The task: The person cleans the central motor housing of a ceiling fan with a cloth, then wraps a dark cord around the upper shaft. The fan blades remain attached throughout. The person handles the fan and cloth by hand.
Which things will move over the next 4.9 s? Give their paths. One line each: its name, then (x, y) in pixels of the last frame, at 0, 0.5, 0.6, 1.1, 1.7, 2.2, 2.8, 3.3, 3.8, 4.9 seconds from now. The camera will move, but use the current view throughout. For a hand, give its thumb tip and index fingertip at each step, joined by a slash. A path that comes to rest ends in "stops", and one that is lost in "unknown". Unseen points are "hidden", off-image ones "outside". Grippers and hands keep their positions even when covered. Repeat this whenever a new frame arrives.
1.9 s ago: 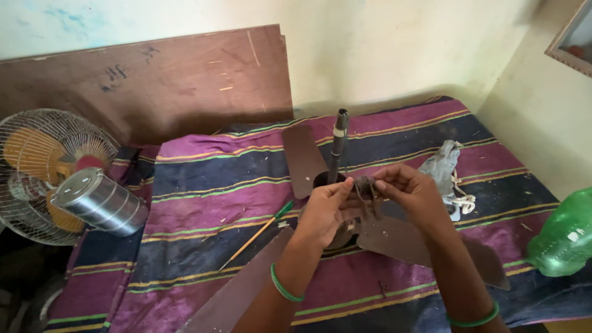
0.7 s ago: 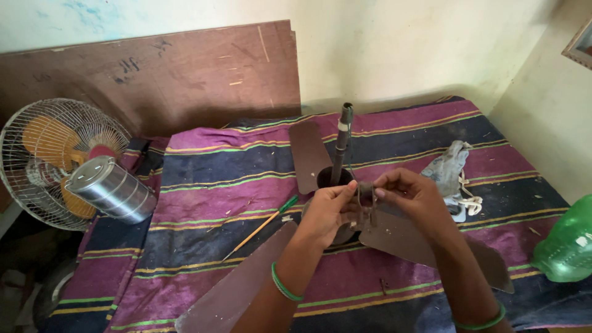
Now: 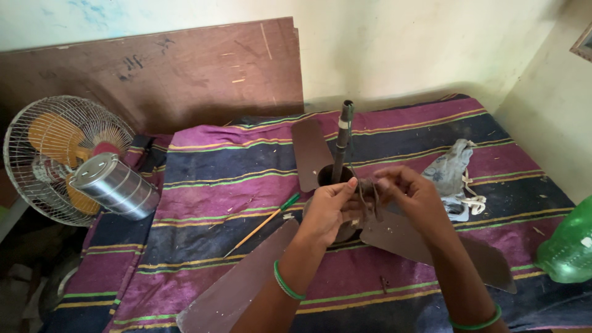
dark metal shackle bracket: (368, 195) (368, 195) (366, 196) (362, 195) (354, 192) (341, 178) (342, 121) (336, 84) (336, 90) (343, 98)
left hand: (352, 181)/(367, 189) (353, 180)/(365, 191) (352, 180)/(365, 189) (349, 180)/(362, 191) (339, 179)/(353, 189) (328, 163)/(342, 172) (333, 108)/(345, 112) (337, 94)/(339, 62) (336, 99)/(337, 64) (335, 120)/(338, 109)
right hand: (383, 184)/(378, 178) (385, 185)/(380, 180) (386, 183)/(380, 176) (378, 186)/(372, 177) (368, 185)/(364, 181) (357, 175)/(350, 170) (351, 130)/(349, 112) (347, 101)/(346, 77) (345, 108)/(347, 83) (352, 119)/(351, 102)

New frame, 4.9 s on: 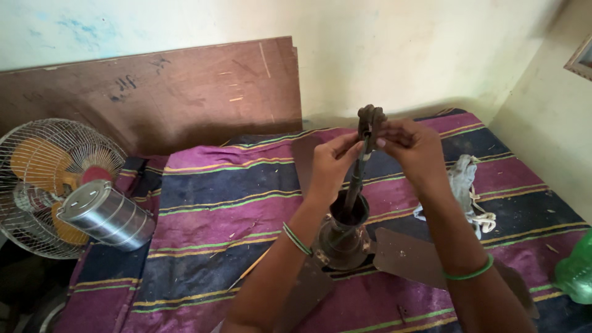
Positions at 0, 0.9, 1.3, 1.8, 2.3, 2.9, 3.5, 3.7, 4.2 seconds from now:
right hand: (380, 144)/(378, 127) (376, 151)/(375, 139) (375, 152)/(378, 146) (370, 155)/(376, 144) (370, 152)/(375, 142) (375, 154)/(377, 144) (376, 149)/(378, 141) stops

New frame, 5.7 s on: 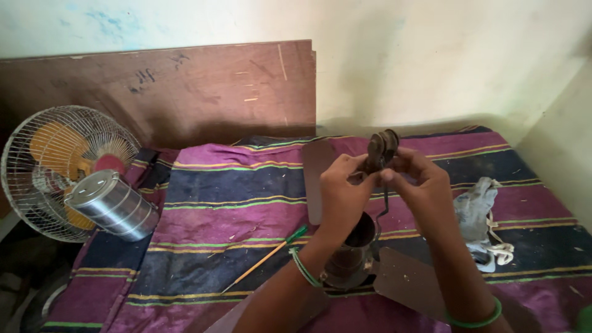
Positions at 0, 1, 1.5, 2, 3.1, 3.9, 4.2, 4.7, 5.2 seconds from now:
dark metal shackle bracket: (382, 150) (393, 140) (391, 144) (375, 145) (379, 150) (375, 149) stops
small metal bolt: (357, 176) (369, 163) (363, 163) hidden hidden hidden hidden hidden hidden
left hand: (380, 171)/(373, 153) (388, 159)/(383, 141) (388, 166)/(385, 148) (369, 171)/(380, 161) (370, 172)/(382, 166) (359, 168)/(383, 164) (367, 171)/(384, 158) (363, 168)/(381, 166) (361, 168)/(380, 166)
right hand: (386, 174)/(386, 155) (389, 152)/(397, 146) (402, 150)/(396, 148) (382, 164)/(386, 152) (389, 167)/(394, 162) (382, 166)/(389, 160) stops

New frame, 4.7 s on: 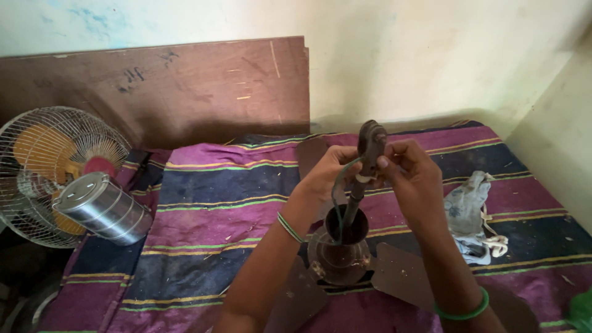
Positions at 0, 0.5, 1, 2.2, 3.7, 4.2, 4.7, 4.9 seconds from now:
dark metal shackle bracket: (371, 144) (368, 146) (368, 146) (376, 148) (374, 148) (375, 141) (378, 135) (379, 137)
brown ceiling fan with downrod: (343, 243) (344, 243) (343, 244) (343, 255) (350, 260) (347, 257) (350, 259) (352, 261)
left hand: (358, 165)/(375, 162) (356, 165)/(374, 163) (358, 168)/(375, 163) (376, 169)/(365, 149) (367, 169)/(364, 157) (369, 159)/(363, 157) (371, 151)/(367, 151) (370, 152)/(370, 152)
right hand: (381, 160)/(384, 156) (380, 160)/(384, 154) (379, 161)/(385, 155) (375, 162)/(384, 149) (359, 160)/(380, 146) (361, 153)/(381, 143) (361, 147)/(385, 144) (363, 151)/(386, 141)

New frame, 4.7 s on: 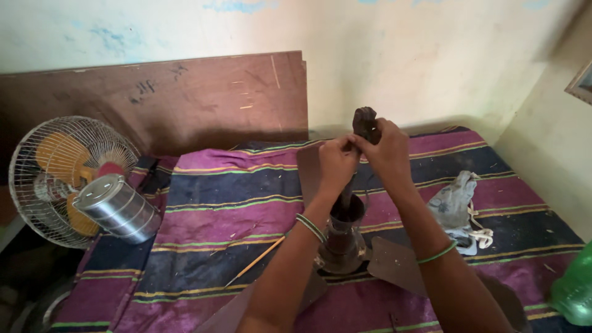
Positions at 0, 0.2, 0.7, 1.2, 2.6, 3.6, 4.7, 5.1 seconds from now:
dark metal shackle bracket: (365, 125) (366, 126) (357, 128) (357, 132) (358, 134) (353, 147) (361, 132) (366, 127)
left hand: (359, 139)/(357, 140) (359, 139)/(359, 141) (357, 147)/(361, 143) (350, 148)/(365, 149) (349, 147)/(363, 157) (353, 157)/(362, 151) (364, 156)/(352, 149) (351, 152)/(352, 142)
right hand: (351, 135)/(372, 133) (353, 138)/(372, 130) (373, 132)/(366, 127) (367, 140)/(365, 134) (368, 141)/(369, 137) (359, 158)/(371, 135) (366, 133)/(363, 116) (370, 128)/(364, 110)

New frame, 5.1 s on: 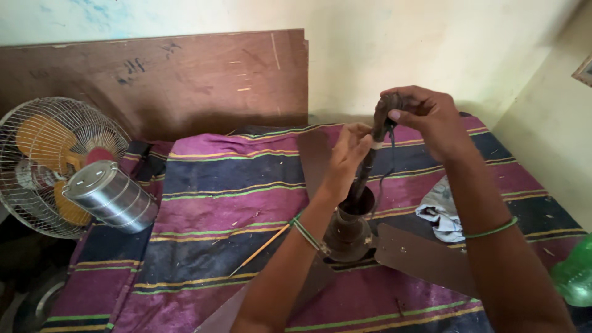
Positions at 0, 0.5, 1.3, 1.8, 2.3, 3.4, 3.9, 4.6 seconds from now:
brown ceiling fan with downrod: (352, 222) (347, 217) (344, 212) (345, 212) (346, 212) (354, 216) (355, 217) (346, 218)
left hand: (368, 140)/(368, 130) (369, 133)/(368, 127) (373, 139)/(372, 131) (373, 140)/(370, 132) (372, 137)/(372, 128) (379, 133)/(370, 125) (378, 131)/(367, 129) (384, 136)/(368, 133)
right hand: (392, 115)/(385, 96) (388, 114)/(382, 93) (399, 119)/(390, 99) (396, 116)/(384, 99) (395, 111)/(383, 96) (389, 113)/(378, 96) (388, 118)/(378, 96) (386, 126)/(376, 104)

